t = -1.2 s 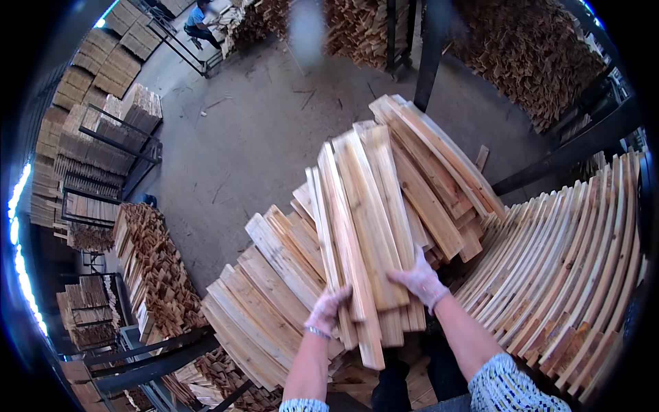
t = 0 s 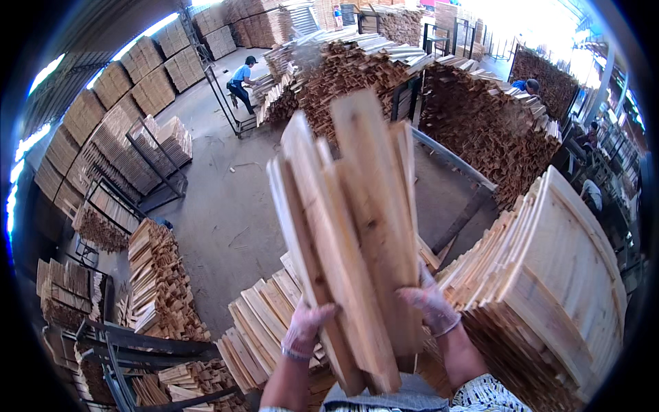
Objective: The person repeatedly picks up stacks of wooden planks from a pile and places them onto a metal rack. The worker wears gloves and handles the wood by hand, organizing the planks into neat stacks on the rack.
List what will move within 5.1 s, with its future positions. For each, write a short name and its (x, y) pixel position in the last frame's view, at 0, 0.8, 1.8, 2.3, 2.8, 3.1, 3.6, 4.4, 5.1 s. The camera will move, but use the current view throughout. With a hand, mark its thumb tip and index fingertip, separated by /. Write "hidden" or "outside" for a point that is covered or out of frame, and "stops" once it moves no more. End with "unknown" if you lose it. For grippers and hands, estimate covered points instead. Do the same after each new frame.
bundle of wooden planks: (352, 242) (619, 323) hidden hidden hidden hidden hidden hidden hidden
grayish wooden plank: hidden hidden (563, 255) (544, 213) (528, 219) (534, 217) (531, 219) (567, 224) (567, 224)
light wooden plank: hidden hidden (597, 358) (594, 341) (582, 302) (593, 288) (576, 253) stops
knotty wooden plank: hidden hidden (605, 313) (607, 284) (578, 285) (579, 286) (561, 260) (568, 244) (555, 258)
tan wooden plank: hidden hidden hidden hidden hidden hidden hidden (601, 331) (603, 296)

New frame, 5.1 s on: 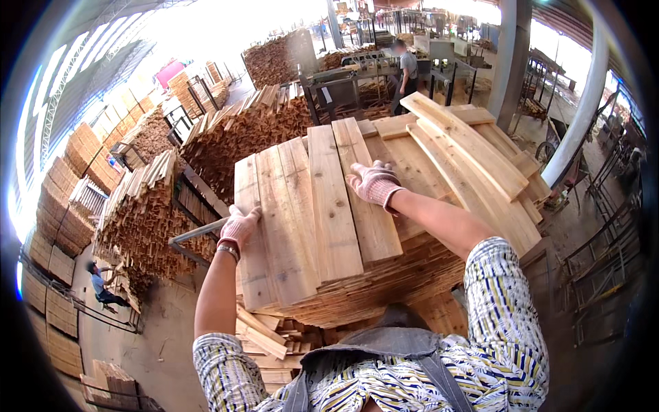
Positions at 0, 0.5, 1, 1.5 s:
bundle of wooden planks: (472, 154) (472, 154) (472, 154) (484, 137)
knotty wooden plank: (332, 201) (324, 204) (404, 180) (359, 184)
tan wooden plank: (367, 187) (354, 182) stops
left hand: (257, 207)/(232, 208) (259, 207)/(241, 212) (262, 200)/(251, 206) (240, 195)/(225, 196)
right hand: (351, 178)/(359, 166) (297, 205)/(313, 173) (373, 169)/(378, 158) (422, 141)/(433, 115)

